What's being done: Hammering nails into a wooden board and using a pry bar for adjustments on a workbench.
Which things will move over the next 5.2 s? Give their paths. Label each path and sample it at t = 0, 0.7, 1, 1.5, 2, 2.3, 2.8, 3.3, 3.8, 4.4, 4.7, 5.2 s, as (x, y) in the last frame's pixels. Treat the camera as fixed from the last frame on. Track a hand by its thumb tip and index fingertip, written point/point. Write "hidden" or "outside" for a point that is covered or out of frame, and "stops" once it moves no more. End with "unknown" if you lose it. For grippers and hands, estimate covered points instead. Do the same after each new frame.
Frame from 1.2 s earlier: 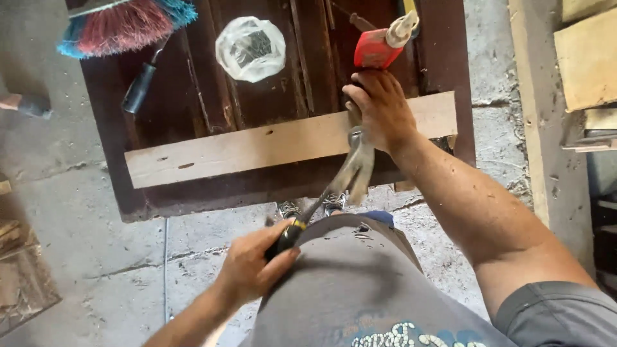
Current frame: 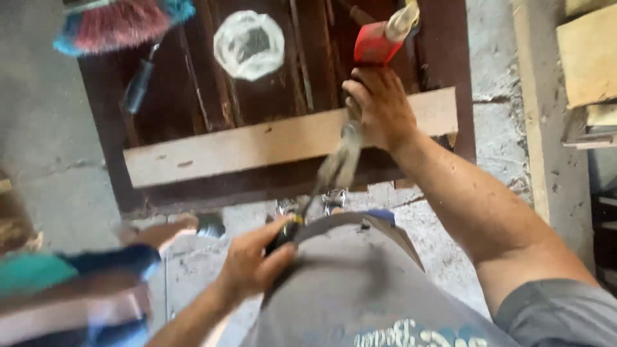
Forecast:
claw hammer with black and yellow grip: (313, 196) (308, 194) (312, 200) (310, 195) (309, 194) (307, 194) (306, 191) (312, 198) (309, 190) (311, 195) (308, 210) (302, 180)
left hand: (291, 251)/(291, 220) (289, 235)/(294, 216) (286, 254)/(288, 226) (290, 245)/(289, 217) (293, 237)/(299, 228) (285, 248)/(286, 221) (285, 249)/(285, 224) (294, 245)/(299, 223) (294, 233)/(296, 214) (287, 244)/(284, 217) (291, 258)/(286, 228) (288, 225)/(287, 206)

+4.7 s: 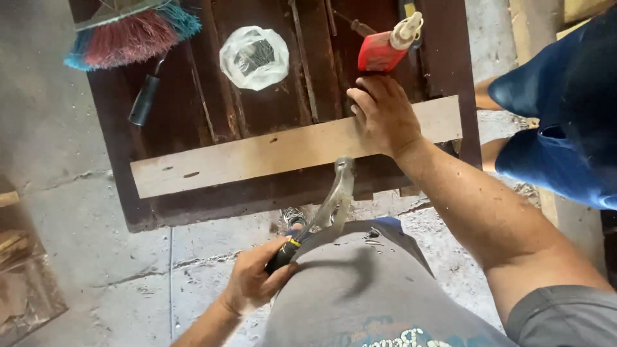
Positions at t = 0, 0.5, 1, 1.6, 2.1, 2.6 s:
claw hammer with black and yellow grip: (314, 218) (308, 188) (308, 192) (319, 210) (315, 202) (261, 201)
left hand: (297, 267)/(292, 237) (294, 234)/(293, 215) (288, 245)/(291, 222) (298, 258)/(299, 236) (300, 245)/(298, 226) (237, 244)/(230, 225)

